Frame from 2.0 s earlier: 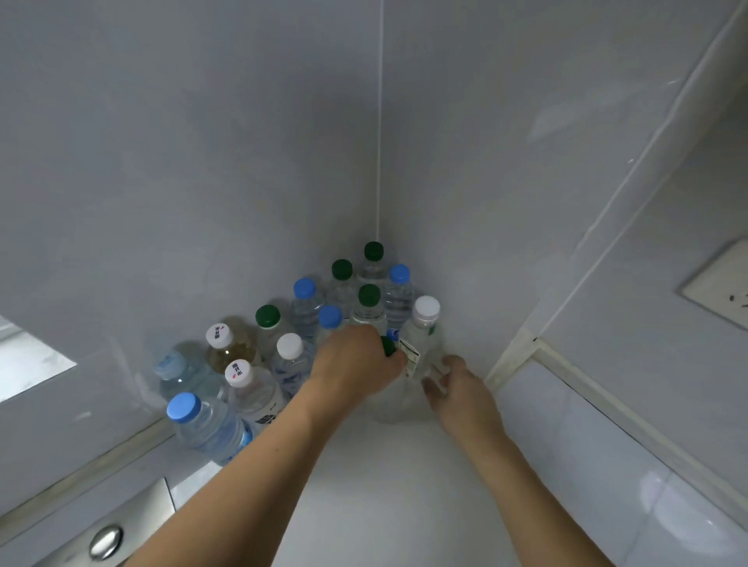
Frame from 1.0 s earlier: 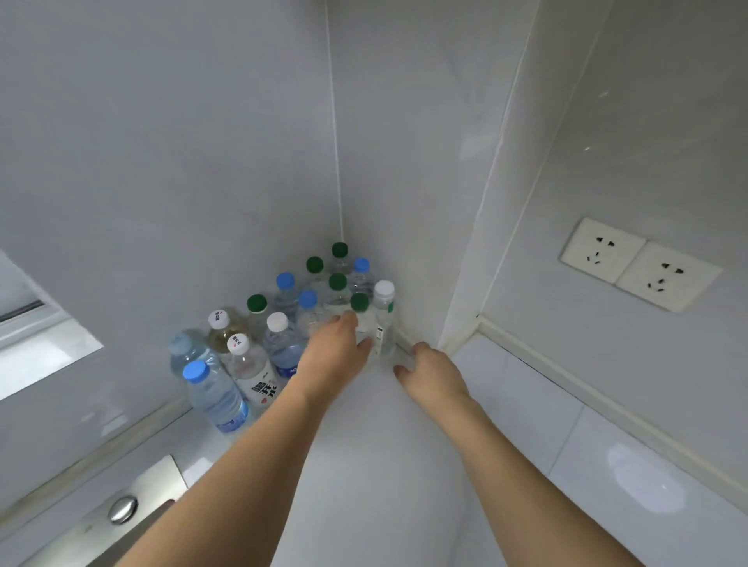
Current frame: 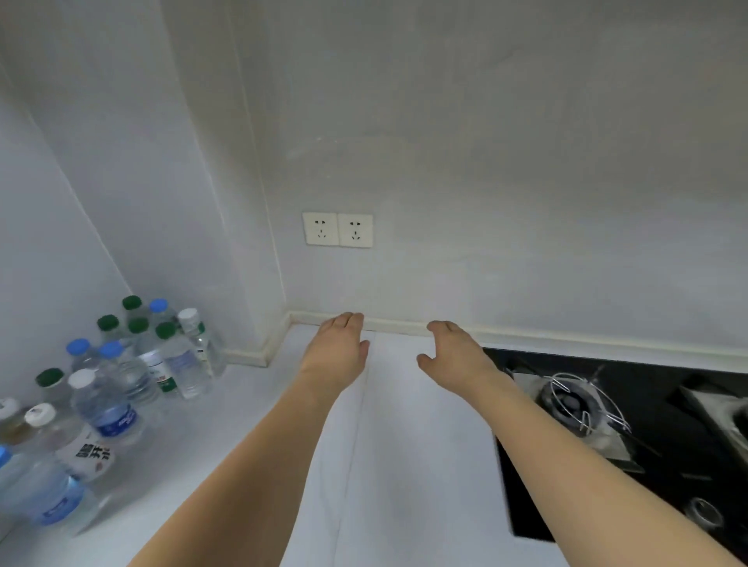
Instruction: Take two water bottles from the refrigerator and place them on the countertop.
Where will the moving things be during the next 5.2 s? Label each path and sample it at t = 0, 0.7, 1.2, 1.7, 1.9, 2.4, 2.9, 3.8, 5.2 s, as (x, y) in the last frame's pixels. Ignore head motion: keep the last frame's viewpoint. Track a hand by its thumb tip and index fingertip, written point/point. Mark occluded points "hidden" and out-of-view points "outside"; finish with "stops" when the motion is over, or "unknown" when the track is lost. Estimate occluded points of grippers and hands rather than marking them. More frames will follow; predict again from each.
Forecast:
left hand: (364, 333)/(356, 307) (624, 352)/(615, 322) outside outside outside outside outside unknown
right hand: (421, 351)/(432, 325) (701, 401)/(706, 376) outside outside outside outside unknown

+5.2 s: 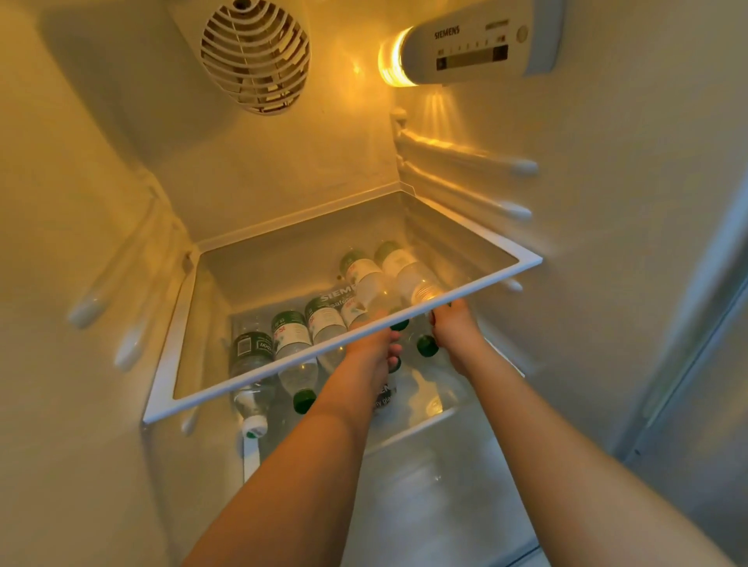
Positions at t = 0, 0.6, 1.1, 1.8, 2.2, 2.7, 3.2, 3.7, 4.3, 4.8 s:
green-capped water bottle with white and green label: (373, 288) (369, 289) (374, 310) (346, 473) outside hidden hidden hidden hidden hidden
green-capped water bottle with white and green label: (408, 275) (438, 309) (465, 342) (521, 499) outside outside hidden hidden hidden hidden
left hand: (384, 322)/(393, 325) (389, 305)/(396, 314) (383, 331)/(400, 345) (302, 488)/(328, 522) outside unknown
right hand: (431, 298)/(430, 307) (474, 329)/(460, 334) (502, 369)/(482, 379) (593, 474)/(563, 501) outside outside unknown

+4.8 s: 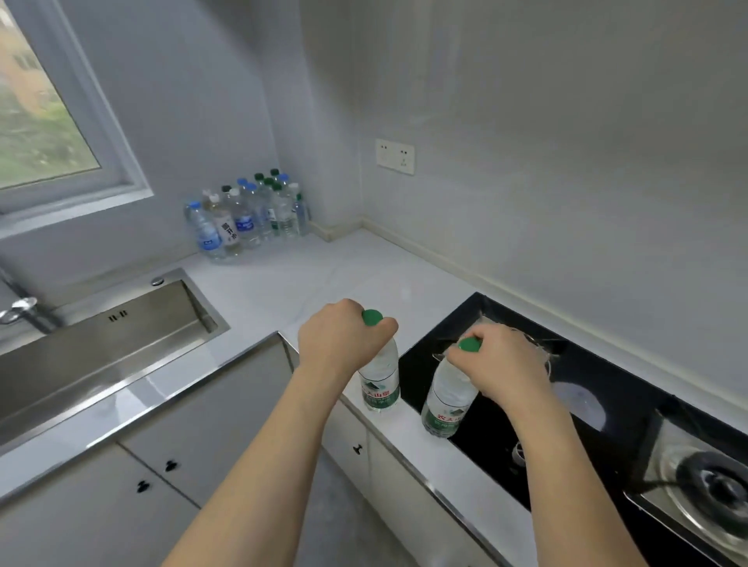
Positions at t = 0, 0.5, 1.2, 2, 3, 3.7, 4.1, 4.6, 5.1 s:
green-capped water bottle with white and green label: (378, 366) (281, 351) (233, 313) (283, 256) (268, 226) (223, 216) (232, 216) (239, 212) (238, 212)
green-capped water bottle with white and green label: (451, 392) (353, 356) (304, 311) (331, 252) (300, 221) (256, 207) stops
left hand: (381, 321)/(354, 333) (284, 305)/(259, 320) (239, 273)/(214, 285) (282, 229)/(265, 237) (271, 206)/(256, 214) (228, 200)/(214, 202) (233, 202)/(221, 206) (241, 199)/(228, 203) (239, 199)/(227, 204)
right hand: (451, 349)/(460, 352) (348, 317)/(358, 320) (300, 278)/(309, 279) (326, 225)/(334, 226) (295, 202)/(302, 203) (254, 188)/(259, 190) stops

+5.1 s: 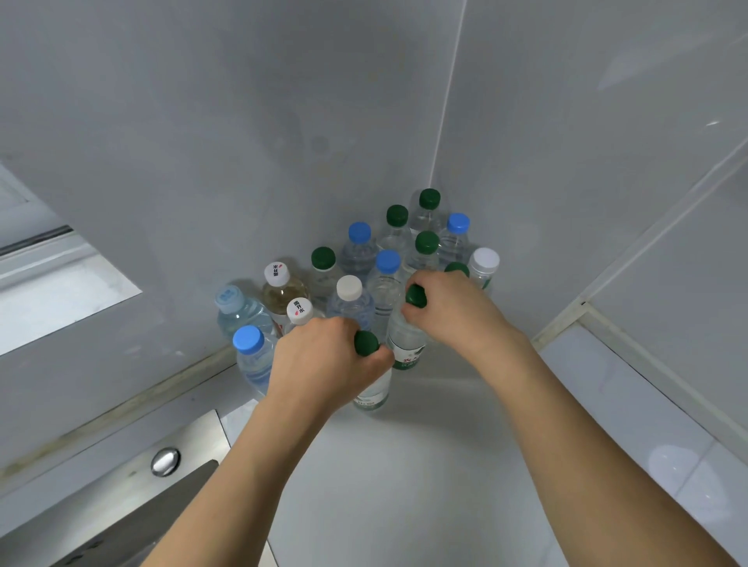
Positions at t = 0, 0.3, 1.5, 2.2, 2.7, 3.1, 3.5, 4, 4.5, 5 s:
green-capped water bottle with white and green label: (372, 378) (369, 376) (379, 368) (410, 432) (410, 432) (410, 432) hidden hidden hidden hidden
left hand: (378, 342)/(344, 355) (373, 341)/(341, 353) (388, 322)/(367, 327) (465, 354)/(431, 314) outside outside unknown
right hand: (405, 300)/(412, 297) (401, 303)/(408, 299) (422, 350)/(438, 301) (561, 429)/(598, 361) outside outside unknown

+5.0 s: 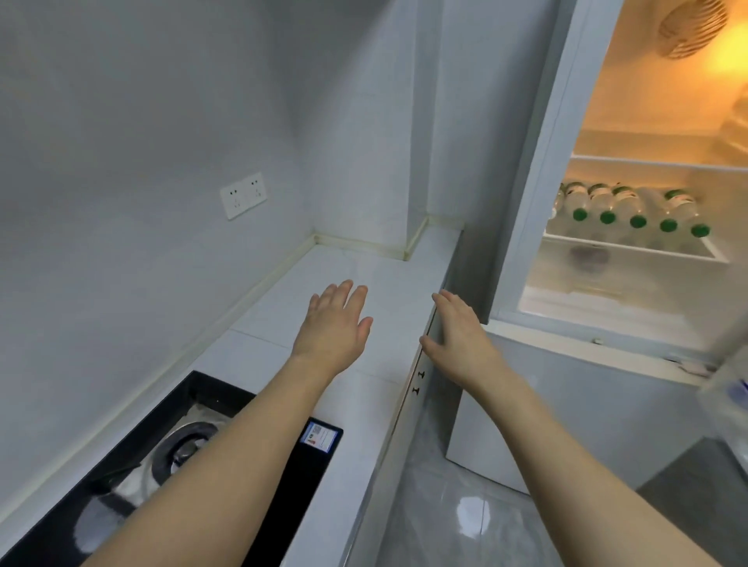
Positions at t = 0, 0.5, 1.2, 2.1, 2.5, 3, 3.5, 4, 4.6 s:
white-capped water bottle with dark green label: (557, 201) (557, 201) (557, 201) (557, 201) (557, 201) (555, 195) (557, 196) (556, 204) (562, 219)
green-capped water bottle with white and green label: (577, 200) (577, 200) (577, 200) (577, 200) (577, 200) (579, 199) (583, 204) (588, 206) (628, 225)
left hand: (365, 315)/(359, 284) (411, 274)/(409, 250) (531, 248)/(526, 229) (581, 214)/(568, 204) (564, 209)/(551, 207) (560, 206)/(548, 210) (562, 207)/(547, 210) (560, 217)/(548, 226) (564, 229)/(564, 244)
right hand: (422, 333)/(436, 288) (463, 289)/(477, 254) (586, 256)/(600, 230) (605, 220)/(613, 209) (592, 215)/(593, 218) (582, 203)/(578, 216) (586, 212)/(580, 224) (596, 216)/(593, 219) (650, 233)/(655, 236)

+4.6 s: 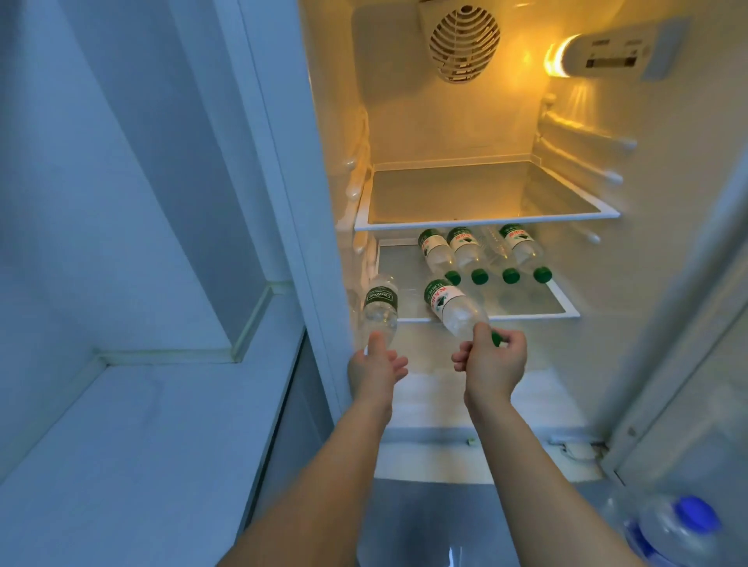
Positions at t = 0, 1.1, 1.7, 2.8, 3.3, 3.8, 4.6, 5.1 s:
white-capped water bottle with dark green label: (380, 311) outside outside outside hidden hidden hidden hidden
green-capped water bottle with white and green label: (457, 310) (212, 495) (29, 538) outside hidden hidden hidden hidden
left hand: (379, 334)/(388, 349) (67, 502)/(16, 556) outside outside unknown
right hand: (481, 329)/(487, 333) (192, 437)/(222, 433) outside/(30, 472) outside unknown

